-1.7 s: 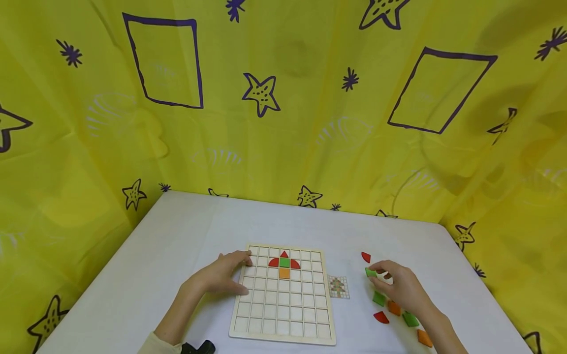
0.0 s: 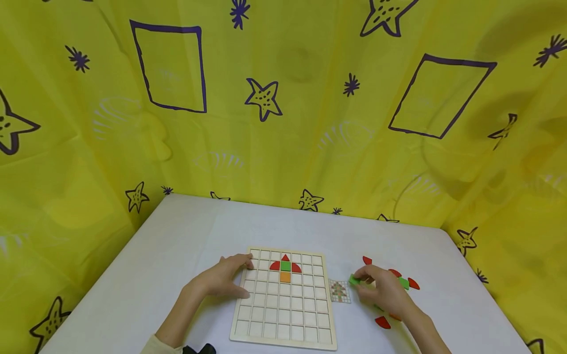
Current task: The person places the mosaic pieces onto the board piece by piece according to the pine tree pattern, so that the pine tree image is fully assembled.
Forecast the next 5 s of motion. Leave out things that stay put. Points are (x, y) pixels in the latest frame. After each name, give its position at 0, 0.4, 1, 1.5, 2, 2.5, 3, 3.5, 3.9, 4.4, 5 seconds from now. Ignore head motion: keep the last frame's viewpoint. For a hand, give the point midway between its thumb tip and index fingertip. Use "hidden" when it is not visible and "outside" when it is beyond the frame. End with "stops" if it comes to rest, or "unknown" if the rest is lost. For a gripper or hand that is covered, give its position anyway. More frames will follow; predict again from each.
green square tile: (353, 281) (338, 284) (313, 282) (300, 280) stops
green square tile: (377, 308) (377, 308) (377, 308) (377, 308) (377, 308) (377, 308) (377, 308) (377, 308) (377, 308) (382, 302) (367, 292)
right hand: (360, 286) (343, 288) (318, 286) (305, 283) (301, 285) (317, 292) (348, 297) (374, 302) (383, 307) (381, 307) (370, 295)

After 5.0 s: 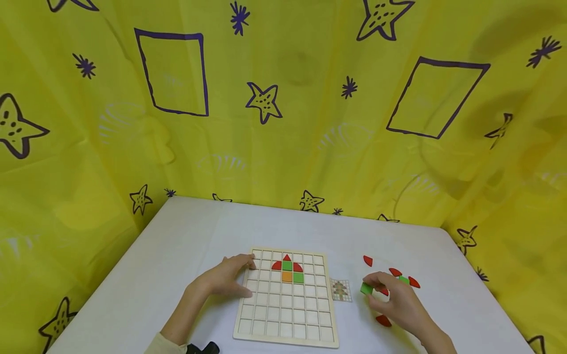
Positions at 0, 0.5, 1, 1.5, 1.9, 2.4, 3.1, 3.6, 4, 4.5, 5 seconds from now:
green square tile: (367, 289) (341, 279) (311, 275) (290, 276) (281, 274) (277, 275) stops
right hand: (370, 293) (344, 283) (315, 279) (293, 280) (283, 277) (279, 277) (292, 281) (318, 285) (341, 286) (372, 288) (383, 292)

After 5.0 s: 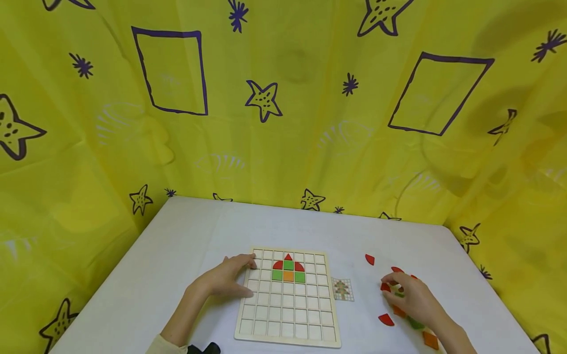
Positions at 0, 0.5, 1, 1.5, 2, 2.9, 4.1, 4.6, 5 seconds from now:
red quarter-circle tile: (385, 287) (385, 286) (371, 284) (341, 279) (318, 278) (310, 279) stops
right hand: (386, 292) (384, 291) (371, 288) (341, 282) (319, 281) (317, 281) (401, 290) (408, 297) (406, 295)

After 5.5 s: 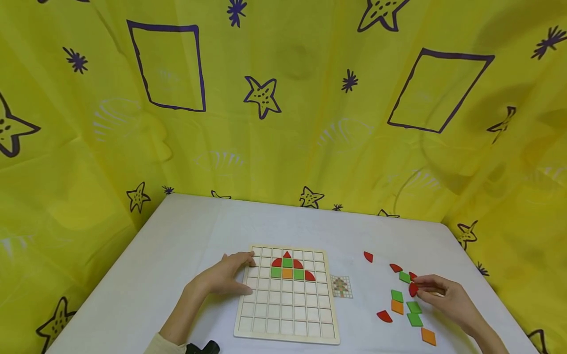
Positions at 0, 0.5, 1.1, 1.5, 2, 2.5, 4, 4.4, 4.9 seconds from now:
red quarter-circle tile: (414, 289) (415, 292) (409, 289) (372, 278) (331, 272) (300, 275) (265, 274) stops
right hand: (419, 289) (418, 294) (412, 294) (378, 284) (338, 279) (305, 280) (269, 279) (269, 279) (296, 275)

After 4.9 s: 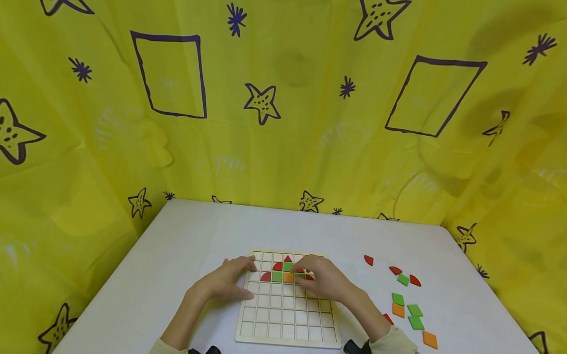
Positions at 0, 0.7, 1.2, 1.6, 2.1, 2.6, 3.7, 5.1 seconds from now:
green square tile: (398, 299) (398, 299) (398, 299) (398, 299) (398, 299) (398, 299) (375, 288) (311, 287)
right hand: (297, 278) (339, 280) (365, 283) (385, 286) (402, 301) (403, 303) (382, 294) (317, 292)

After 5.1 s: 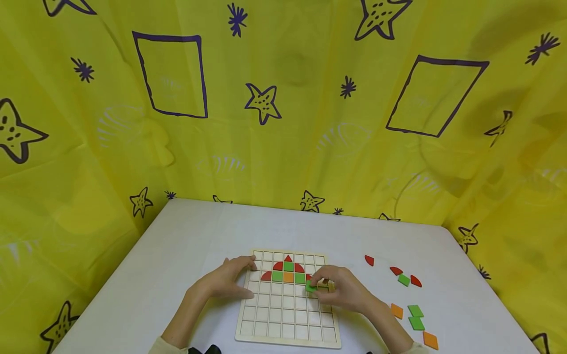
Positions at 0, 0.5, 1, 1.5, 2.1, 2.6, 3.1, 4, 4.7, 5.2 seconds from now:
green square tile: (311, 287) (294, 289) (288, 289) stops
red quarter-circle tile: (396, 270) (396, 270) (396, 270) (396, 270) (396, 270) (396, 270) (396, 270) (396, 270) (377, 270) (358, 274)
right hand: (317, 292) (301, 295) (294, 293) (302, 294) (337, 290) (371, 278) (393, 275) (397, 274) (379, 273) (359, 277)

